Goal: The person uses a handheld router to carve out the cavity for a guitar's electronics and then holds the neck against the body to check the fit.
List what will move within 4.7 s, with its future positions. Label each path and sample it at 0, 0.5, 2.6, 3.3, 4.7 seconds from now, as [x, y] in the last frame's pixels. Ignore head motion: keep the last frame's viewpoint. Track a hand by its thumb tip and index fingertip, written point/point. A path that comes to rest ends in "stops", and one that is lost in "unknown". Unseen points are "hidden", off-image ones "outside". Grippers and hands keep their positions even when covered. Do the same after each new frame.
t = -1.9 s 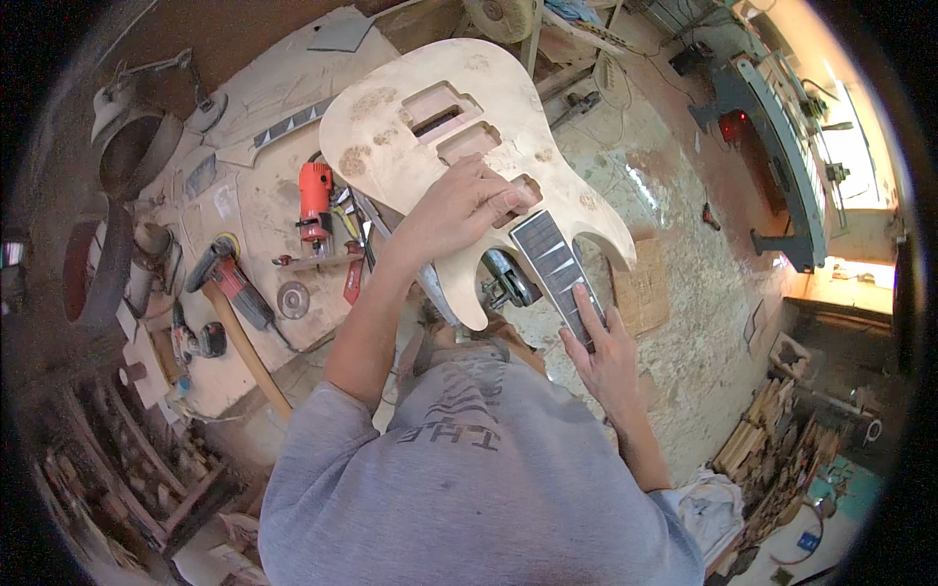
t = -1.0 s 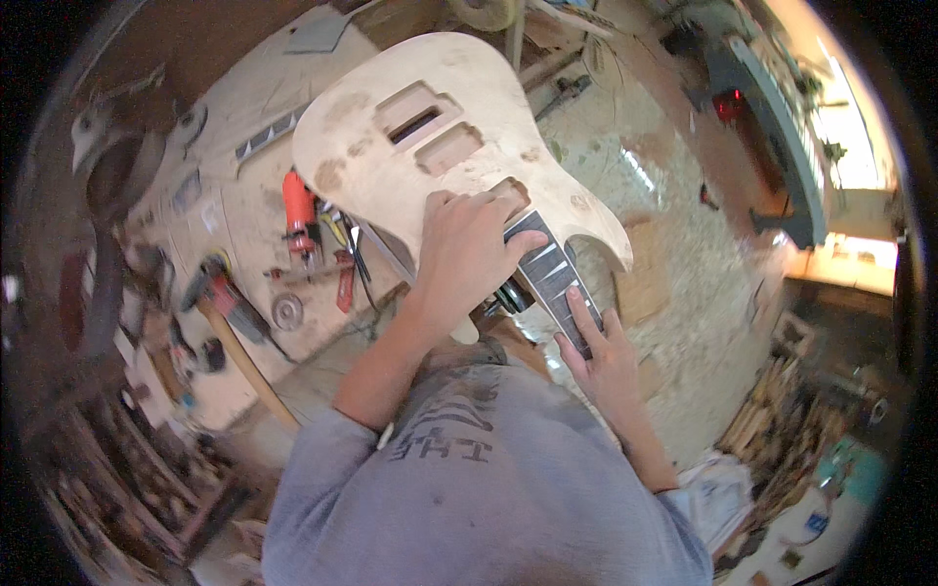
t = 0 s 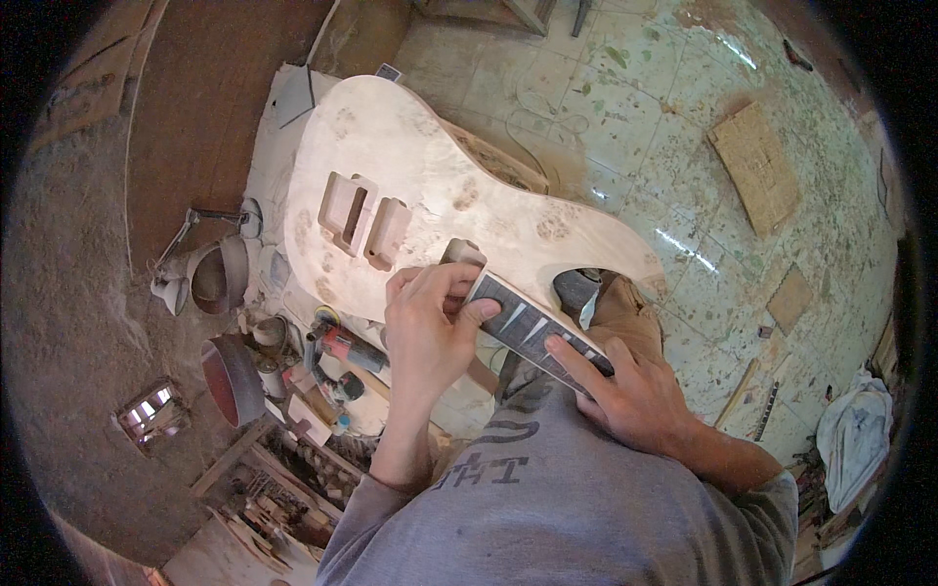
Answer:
wooden guitar neck with dark fretboard: [548, 341] [540, 346] [565, 332] [579, 325] [590, 316]
left hand: [491, 304]/[473, 280] [486, 309]/[467, 284] [450, 246]/[414, 209] [458, 230]/[423, 193] [465, 216]/[433, 178]
right hand: [590, 398]/[554, 346] [592, 387]/[546, 348] [599, 392]/[555, 328] [601, 367]/[554, 305] [606, 342]/[560, 280]

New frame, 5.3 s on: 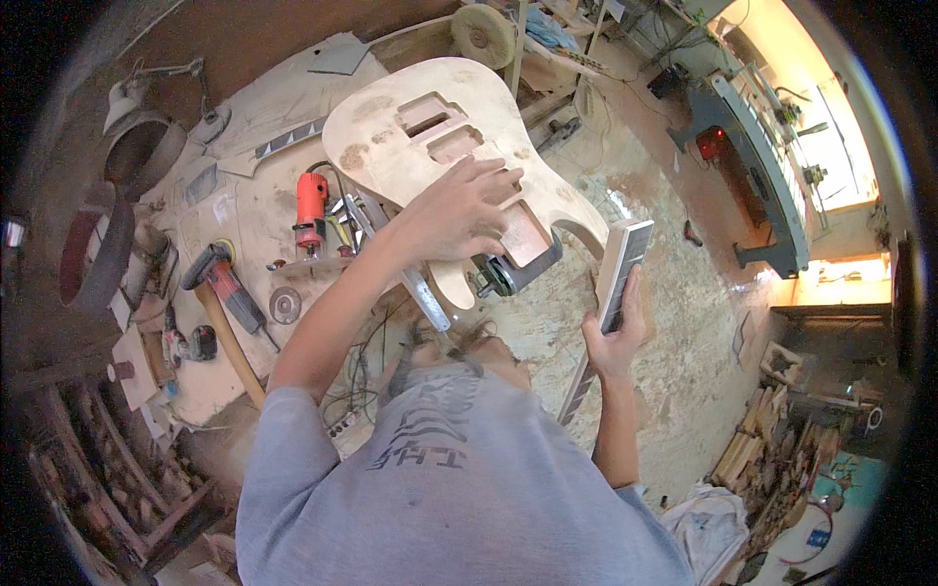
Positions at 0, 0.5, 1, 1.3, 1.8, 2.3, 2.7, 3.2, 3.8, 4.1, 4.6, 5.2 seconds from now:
wooden guitar neck with dark fretboard: [613, 297] [595, 322] [590, 321] [580, 320] [552, 338] [294, 350] [219, 351] [269, 303] [269, 284] [278, 283] [269, 299] [265, 288]
orange handheld router: [311, 214] [311, 214] [311, 214] [311, 214] [311, 214] [311, 214] [311, 214] [337, 206] [318, 284] [441, 386] [679, 317] [565, 153]
left hand: [498, 237]/[498, 223] [503, 229]/[496, 229] [525, 234]/[514, 226] [513, 210]/[504, 208] [493, 303]/[493, 297] [429, 380]/[403, 347] [253, 376]/[239, 374] [283, 330]/[269, 327] [283, 301]/[266, 299] [293, 292]/[277, 298] [274, 276]/[252, 279] [399, 147]/[399, 120]
right hand: [591, 317]/[630, 265] [585, 347]/[612, 299] [588, 347]/[601, 297] [582, 346]/[589, 298] [551, 367]/[554, 322] [300, 444]/[242, 375] [331, 230]/[334, 238] [320, 212]/[337, 211] [305, 308]/[325, 266] [399, 408]/[438, 343] [650, 308]/[692, 273] [520, 161]/[560, 127]

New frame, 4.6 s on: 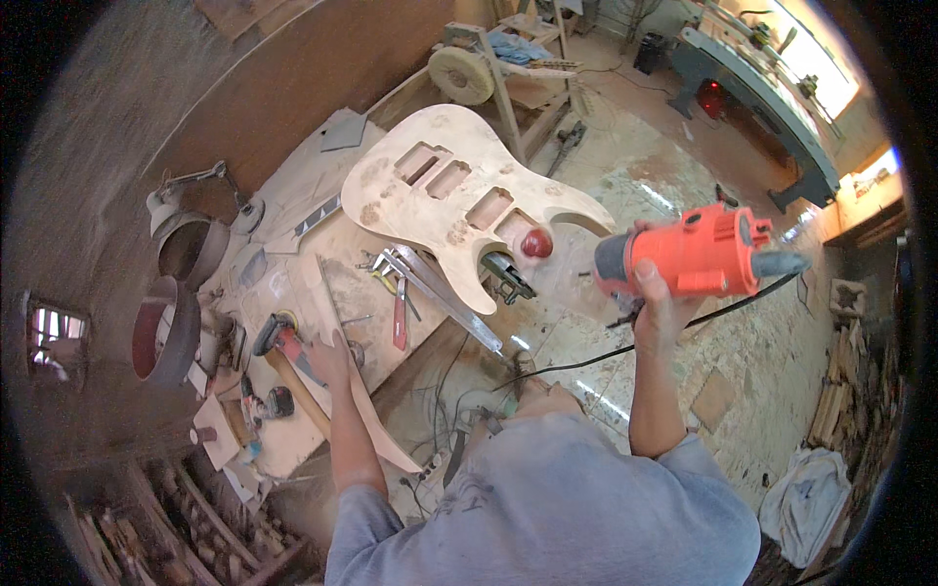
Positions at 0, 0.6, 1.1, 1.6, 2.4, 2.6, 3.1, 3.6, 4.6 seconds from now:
orange handheld router: [671, 259] [531, 155] [529, 150] [540, 155] [549, 164] [545, 168] [555, 150] [553, 150] [549, 155]
left hand: [335, 332]/[317, 337] [398, 194]/[392, 174] [524, 139]/[523, 97] [553, 109]/[536, 94] [570, 91]/[542, 79] [570, 104]/[548, 82] [486, 213]/[483, 186] [482, 208]/[480, 186] [474, 211]/[478, 185]
right hand: [640, 260]/[681, 218] [494, 174]/[521, 135] [497, 176]/[521, 135] [500, 178]/[528, 135] [497, 167]/[524, 126] [502, 173]/[525, 131] [509, 176]/[534, 128] stops

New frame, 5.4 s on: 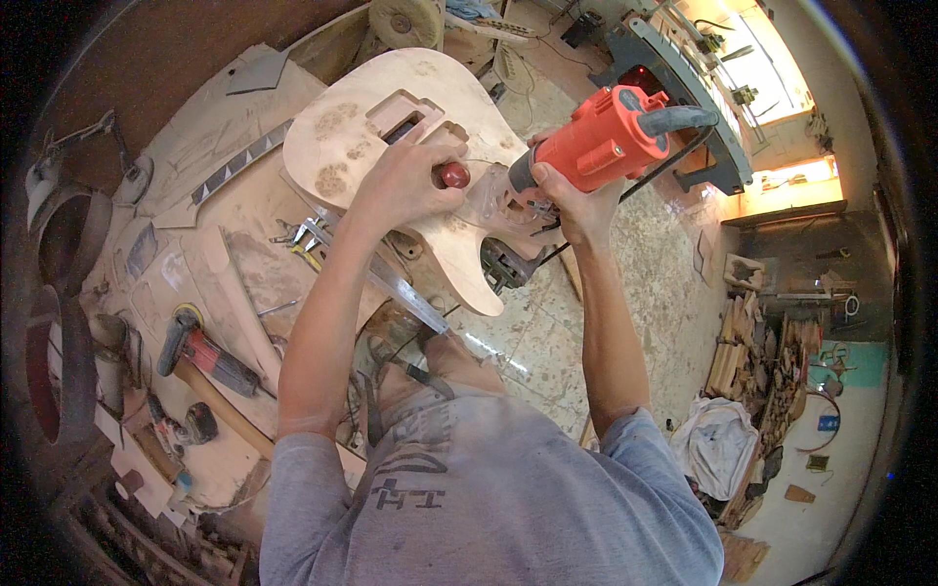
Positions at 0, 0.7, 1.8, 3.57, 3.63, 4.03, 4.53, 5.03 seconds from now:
right hand: [533, 169]/[571, 112] [529, 173]/[567, 121] [533, 171]/[576, 121] [548, 154]/[584, 112] stops

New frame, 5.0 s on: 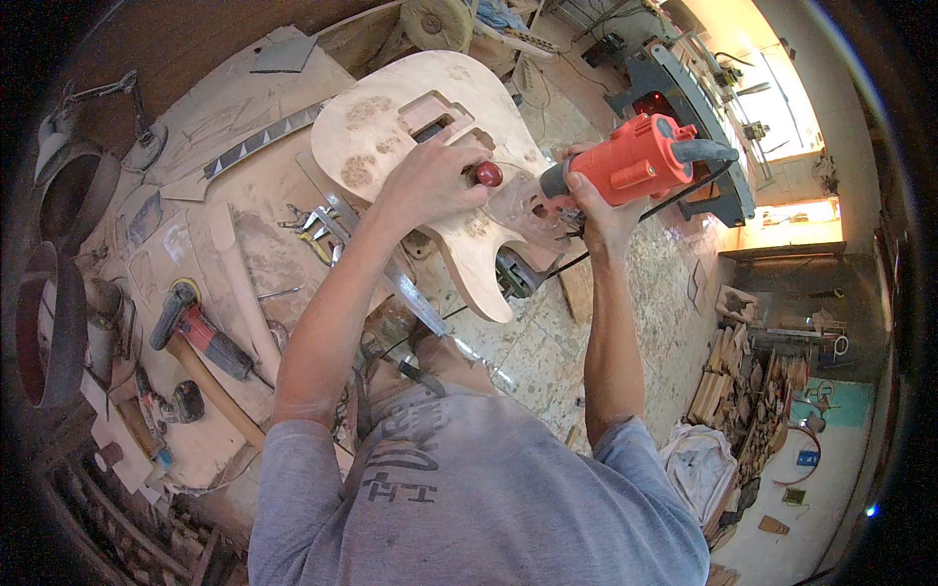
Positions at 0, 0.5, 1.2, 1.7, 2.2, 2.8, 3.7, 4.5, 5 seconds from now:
orange handheld router: [611, 168] [609, 172] [604, 178] [601, 179] [601, 182] [600, 184] [600, 183] [606, 177] [607, 173]
left hand: [481, 190]/[485, 164] [478, 191]/[483, 165] [472, 194]/[485, 157] [466, 194]/[485, 158] [461, 199]/[487, 163] [457, 201]/[482, 172] [464, 201]/[484, 172] [466, 194]/[470, 177] [472, 189]/[482, 163]
right hand: [571, 173]/[608, 138] [565, 177]/[607, 140] [557, 184]/[600, 144] [553, 187]/[598, 146] [550, 191]/[595, 149] [547, 195]/[595, 151] [550, 193]/[598, 150] [560, 184]/[603, 144] [562, 180]/[606, 141]

